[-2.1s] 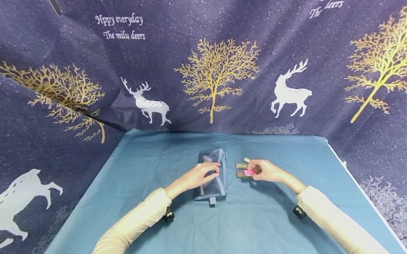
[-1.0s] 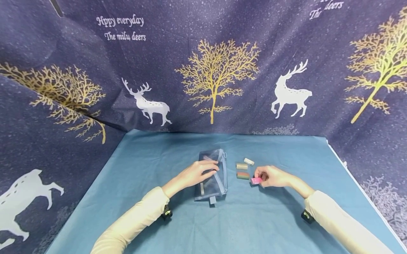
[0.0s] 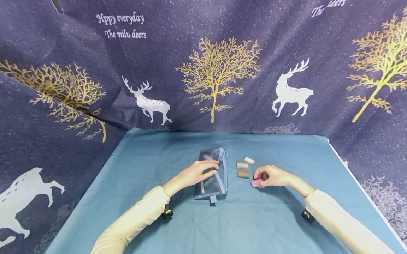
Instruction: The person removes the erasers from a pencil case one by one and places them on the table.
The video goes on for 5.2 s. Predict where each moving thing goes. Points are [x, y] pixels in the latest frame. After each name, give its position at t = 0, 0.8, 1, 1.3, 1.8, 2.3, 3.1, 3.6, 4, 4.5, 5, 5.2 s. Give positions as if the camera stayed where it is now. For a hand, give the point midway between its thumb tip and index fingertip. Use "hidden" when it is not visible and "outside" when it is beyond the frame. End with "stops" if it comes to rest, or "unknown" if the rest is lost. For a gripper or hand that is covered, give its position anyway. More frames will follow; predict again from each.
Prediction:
right hand: [256, 183] [247, 175] [243, 174] [235, 171] [229, 171] [224, 172] [217, 177] [218, 180] [212, 182] [210, 180] [211, 184] [211, 185]

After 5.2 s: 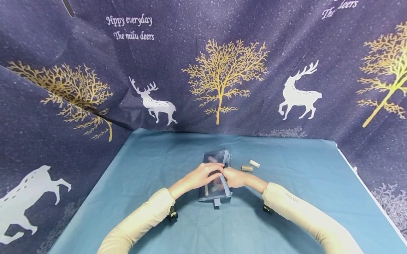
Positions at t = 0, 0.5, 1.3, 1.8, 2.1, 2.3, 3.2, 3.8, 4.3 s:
light blue eraser: hidden hidden [226, 179] [229, 179] [232, 178] [232, 178] [235, 175] [238, 172] [240, 170]
right hand: [216, 187] [221, 186] [227, 183] [230, 181] [233, 180] [233, 180] [236, 177] [240, 175] [241, 172]

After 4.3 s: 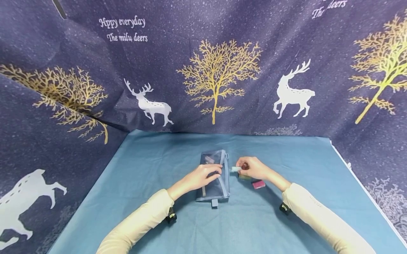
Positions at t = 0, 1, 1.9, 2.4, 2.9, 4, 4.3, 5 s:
light blue eraser: [236, 169] [240, 164] [243, 159] [245, 159] [246, 158] [240, 159] stops
right hand: [238, 171] [241, 165] [244, 160] [248, 161] [248, 160] [242, 158] [241, 158] [237, 156]

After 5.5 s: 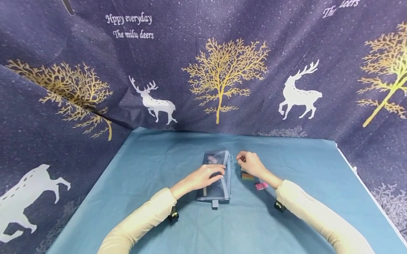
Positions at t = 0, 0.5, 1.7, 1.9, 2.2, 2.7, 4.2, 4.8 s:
right hand: [237, 161] [235, 164] [225, 171] [224, 172] stops

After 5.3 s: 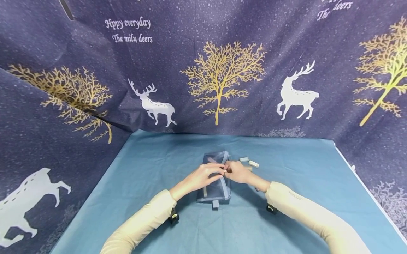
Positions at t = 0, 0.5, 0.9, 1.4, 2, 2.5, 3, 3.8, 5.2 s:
white eraser: hidden [226, 170] [228, 168] [237, 165] [242, 165] [247, 164] [250, 163] [260, 161] [267, 162]
right hand: [223, 173] [227, 173] [231, 170] [240, 167] [245, 167] [250, 167] [253, 166] [262, 163] [270, 163]

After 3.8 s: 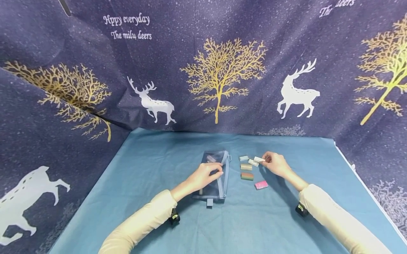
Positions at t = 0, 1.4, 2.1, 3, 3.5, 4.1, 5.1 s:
white eraser: [259, 159] [267, 161] hidden hidden [269, 162] stops
right hand: [262, 162] [270, 162] [264, 158] [250, 160] [242, 163] [234, 166] [224, 166]

